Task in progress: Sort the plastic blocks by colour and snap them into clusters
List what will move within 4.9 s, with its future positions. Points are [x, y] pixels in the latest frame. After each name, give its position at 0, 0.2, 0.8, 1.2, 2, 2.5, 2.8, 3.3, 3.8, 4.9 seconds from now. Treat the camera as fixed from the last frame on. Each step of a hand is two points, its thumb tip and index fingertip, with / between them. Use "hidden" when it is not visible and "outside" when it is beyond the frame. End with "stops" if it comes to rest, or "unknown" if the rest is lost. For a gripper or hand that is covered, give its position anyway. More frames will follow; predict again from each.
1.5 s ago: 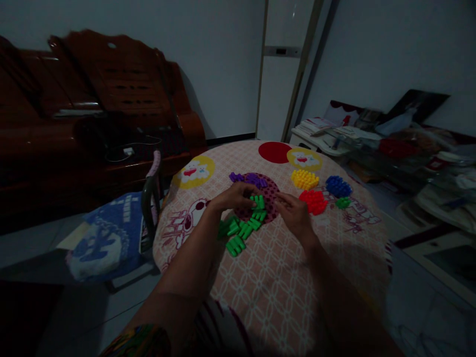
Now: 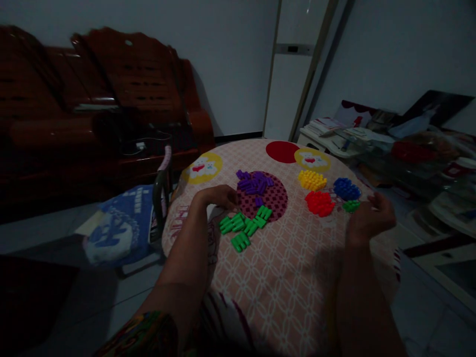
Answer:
green plastic block: [264, 213] [264, 213] [270, 217] [313, 191] [351, 207] hidden hidden hidden hidden hidden
green plastic block: hidden hidden [247, 212] [247, 212] [247, 212] [269, 194] [275, 198] [357, 201] [360, 210] hidden
left hand: [234, 212]/[237, 207] [239, 216]/[243, 212] [253, 209]/[251, 206] [253, 209]/[250, 206] [255, 209]/[251, 206] [272, 189]/[271, 188] [279, 192]/[275, 194] [266, 186]/[262, 189] [257, 193]/[253, 194] [242, 229]/[251, 214]
right hand: [365, 203]/[370, 193] [306, 199]/[304, 194] [272, 221]/[265, 215] [314, 196]/[311, 192] [353, 212]/[350, 207] [311, 194]/[310, 193] [273, 205]/[269, 197] [361, 197]/[359, 197] [363, 213]/[363, 213] [276, 216]/[272, 209]

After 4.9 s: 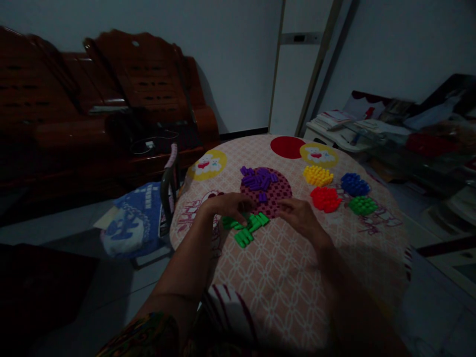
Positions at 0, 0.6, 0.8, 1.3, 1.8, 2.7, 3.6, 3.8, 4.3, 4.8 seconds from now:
green plastic block: [261, 219] [284, 209] [303, 202] [361, 202] [356, 203] hidden hidden hidden hidden hidden
green plastic block: hidden hidden [267, 200] [265, 202] [266, 203] [276, 201] [371, 214] [369, 212] [368, 213] hidden
green plastic block: [254, 224] [271, 209] [282, 213] stops
left hand: [245, 225]/[254, 210] [263, 205]/[267, 203] [271, 206]/[273, 203] [273, 207]/[271, 205] [272, 209]/[272, 206] [283, 198]/[282, 198] [279, 197]/[280, 194] [279, 199]/[281, 196] [273, 197]/[275, 192] [277, 211]/[280, 207]
right hand: [278, 211]/[275, 205] [289, 213]/[285, 209] [302, 205]/[295, 195] [371, 202]/[369, 199] [360, 207]/[360, 203] [276, 208]/[274, 197] [385, 214]/[379, 215] [377, 213]/[368, 213] [376, 214]/[369, 211] [349, 193]/[342, 193]

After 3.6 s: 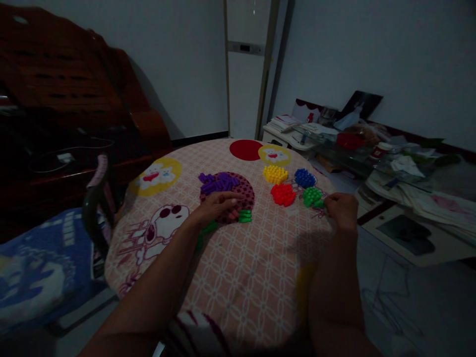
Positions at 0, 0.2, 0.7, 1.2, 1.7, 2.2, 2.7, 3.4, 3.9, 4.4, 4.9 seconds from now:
green plastic block: [245, 216] [245, 216] [245, 216] [244, 217] [247, 206] [331, 200] [324, 203] hidden hidden hidden hidden
green plastic block: [210, 227] [210, 227] [210, 227] [210, 227] [210, 227] [210, 227] [210, 227] [210, 227] [221, 214] [238, 203] [310, 196]
left hand: [240, 201]/[243, 198] [240, 203]/[243, 199] [234, 202]/[237, 197] [241, 215]/[244, 210] [249, 214]/[249, 201] [238, 201]/[239, 194] [236, 199]/[237, 195] [203, 200]/[203, 202] [224, 222]/[223, 219] [241, 203]/[243, 203] [240, 205]/[246, 202]
right hand: [328, 200]/[324, 202] [323, 201]/[318, 201] [323, 201]/[318, 199] [300, 187]/[295, 188] [249, 206]/[247, 201] [337, 201]/[337, 195] [332, 200]/[329, 200] [325, 193]/[323, 187] [250, 205]/[246, 204] [240, 212]/[235, 206] [315, 196]/[310, 194]

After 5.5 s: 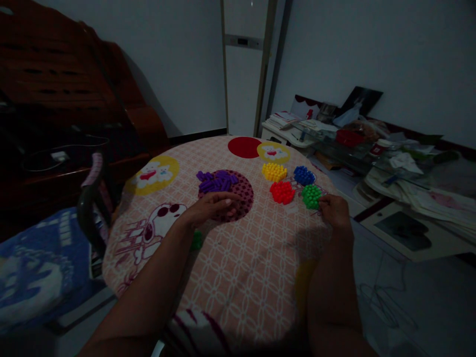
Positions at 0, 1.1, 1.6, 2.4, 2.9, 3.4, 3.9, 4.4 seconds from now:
green plastic block: [196, 240] [240, 207] [257, 196] [319, 198] hidden hidden hidden hidden
left hand: [234, 203]/[239, 199] [241, 206]/[242, 206] [252, 201]/[254, 197] [258, 212]/[260, 210] [256, 211]/[258, 210] [249, 210]/[249, 214] [211, 190]/[212, 180] [217, 187]/[215, 179]
right hand: [321, 204]/[316, 203] [246, 210]/[245, 200] [260, 195]/[258, 200] [324, 188]/[325, 189] [330, 186]/[327, 191] [256, 204]/[259, 214] stops

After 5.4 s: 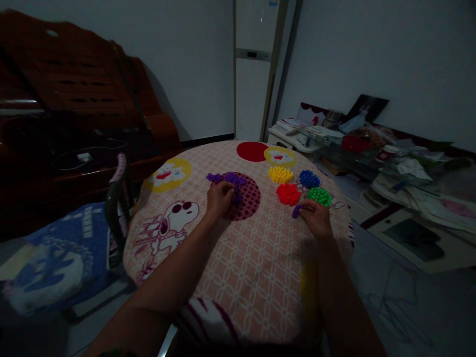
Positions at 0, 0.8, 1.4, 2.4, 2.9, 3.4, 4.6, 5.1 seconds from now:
purple plastic block: hidden [220, 192] [264, 208] [298, 215] stops
purple plastic block: hidden hidden hidden hidden [232, 193] [251, 184] [275, 208] [273, 212]
left hand: [233, 191]/[235, 189] [218, 196]/[219, 189] [264, 212]/[262, 203] [231, 194]/[233, 187] [236, 195]/[233, 191] [245, 190]/[245, 191] [277, 213]/[271, 223] [280, 216]/[271, 229]
right hand: [300, 211]/[298, 207] [304, 205]/[302, 203] [269, 212]/[265, 204] [300, 211]/[295, 209] [305, 204]/[301, 202] [286, 206]/[282, 204] [280, 200]/[277, 210] [269, 200]/[277, 211]

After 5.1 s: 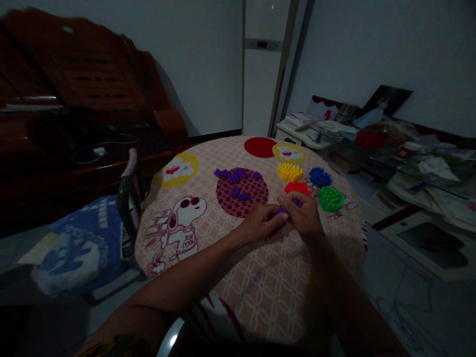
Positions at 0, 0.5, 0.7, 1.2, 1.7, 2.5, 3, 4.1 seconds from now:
purple plastic block: [283, 210] [290, 213] [292, 213] [282, 200] [273, 218] [321, 212] [318, 211] [316, 214]
purple plastic block: [244, 196] [244, 196] [244, 196] [244, 196] hidden hidden [247, 195] [273, 221]
left hand: [290, 215]/[280, 228] [294, 206]/[286, 225] [295, 209]/[286, 227] [278, 200]/[278, 222] [278, 202]/[273, 213] [271, 200]/[270, 202] [260, 195]/[261, 196] [276, 230]/[279, 224]
right hand: [279, 198]/[287, 210] [285, 192]/[291, 206] [286, 193]/[292, 207] [282, 203]/[284, 216] [273, 215]/[274, 229] [318, 212]/[321, 214] [313, 217]/[313, 212] [280, 226]/[275, 221]

